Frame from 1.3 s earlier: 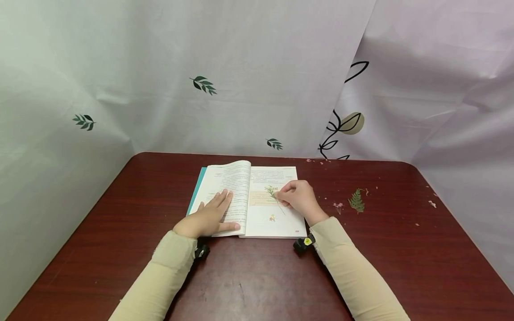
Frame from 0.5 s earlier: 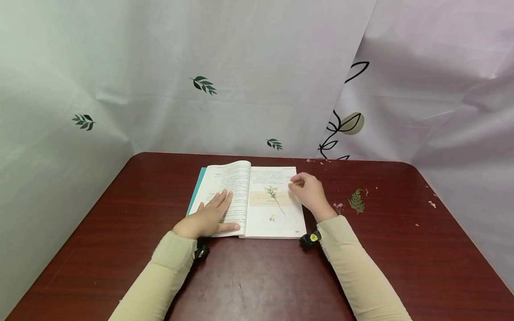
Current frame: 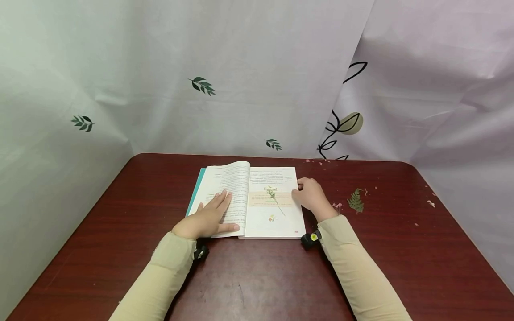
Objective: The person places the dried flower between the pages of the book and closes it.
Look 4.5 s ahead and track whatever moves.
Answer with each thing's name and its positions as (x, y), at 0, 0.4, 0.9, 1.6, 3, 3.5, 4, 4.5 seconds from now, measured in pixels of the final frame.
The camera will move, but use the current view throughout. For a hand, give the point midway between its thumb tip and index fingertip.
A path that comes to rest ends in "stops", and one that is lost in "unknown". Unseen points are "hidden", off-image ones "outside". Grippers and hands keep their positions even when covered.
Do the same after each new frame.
right hand: (294, 187) (294, 186) (293, 183) (276, 172) (236, 217) (242, 215) stops

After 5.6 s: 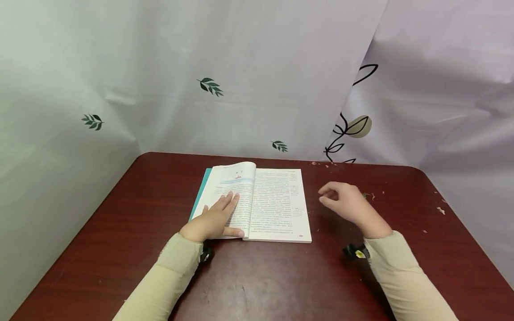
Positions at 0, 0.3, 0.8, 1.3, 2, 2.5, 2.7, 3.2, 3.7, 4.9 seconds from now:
small pink dried flower: (344, 211) (344, 211) (344, 211) (340, 210) (336, 207) (329, 202) (325, 203) (314, 198) (301, 197) (271, 193)
right hand: (319, 198) (341, 207) (348, 219) (351, 219) (344, 214) (336, 207) (332, 205) (318, 204) (306, 201) (275, 197)

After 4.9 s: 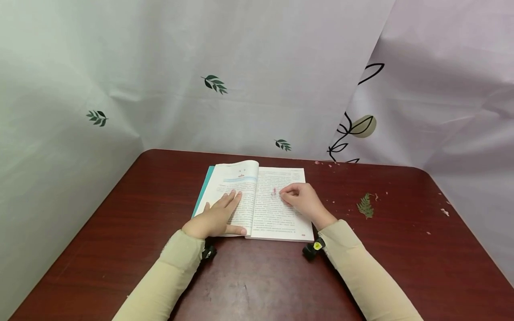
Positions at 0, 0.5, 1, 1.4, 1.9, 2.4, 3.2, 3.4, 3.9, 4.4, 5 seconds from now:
right hand: (278, 196) (278, 198) (277, 200) (283, 191) (302, 183) (302, 186) (295, 177) (284, 180) (260, 200) (253, 212) (253, 224)

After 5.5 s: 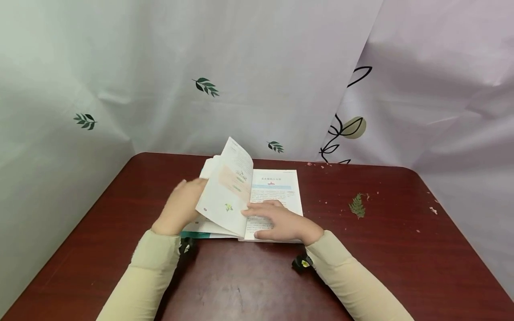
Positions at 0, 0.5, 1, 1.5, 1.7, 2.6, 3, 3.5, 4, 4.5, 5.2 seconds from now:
green dried fern leaf: (357, 206) (357, 206) (357, 206) (357, 206) (357, 206) (357, 206) (357, 205) (351, 211) (345, 216) (341, 211) (339, 213)
left hand: (209, 189) (231, 199) (238, 215) (235, 218) unknown
right hand: (245, 226) (246, 226) (250, 223) (272, 213) (280, 207) (345, 202) (363, 222) unknown

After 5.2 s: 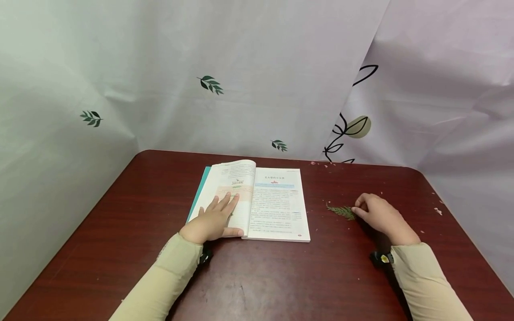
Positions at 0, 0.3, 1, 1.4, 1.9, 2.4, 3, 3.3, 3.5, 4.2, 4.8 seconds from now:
green dried fern leaf: (343, 212) (343, 210) (337, 204) (326, 203) (308, 200) (284, 200) (277, 192) (274, 193) (274, 195) (276, 198) (276, 198)
right hand: (356, 212) (355, 216) (345, 207) (335, 205) (313, 202) (290, 203) (279, 193) (277, 194) (277, 194) (285, 188) (270, 201)

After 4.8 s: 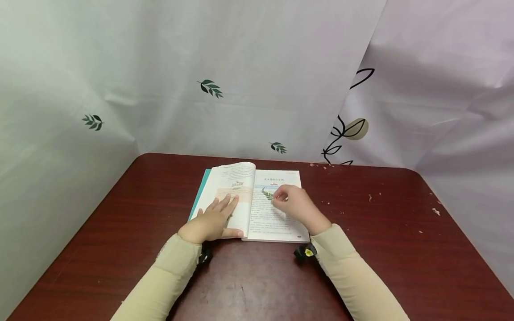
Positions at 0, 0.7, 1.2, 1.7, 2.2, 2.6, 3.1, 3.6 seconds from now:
paperback book with teal cover: (251, 203) (251, 202) (252, 200) (252, 199) (254, 195) (270, 198) (277, 198) hidden
left hand: (235, 216) (222, 205) (207, 195) (199, 188) (211, 173) (241, 187) (263, 222) unknown
right hand: (270, 202) (237, 227) (244, 219) (243, 218) (247, 199) (271, 172) (290, 174) unknown

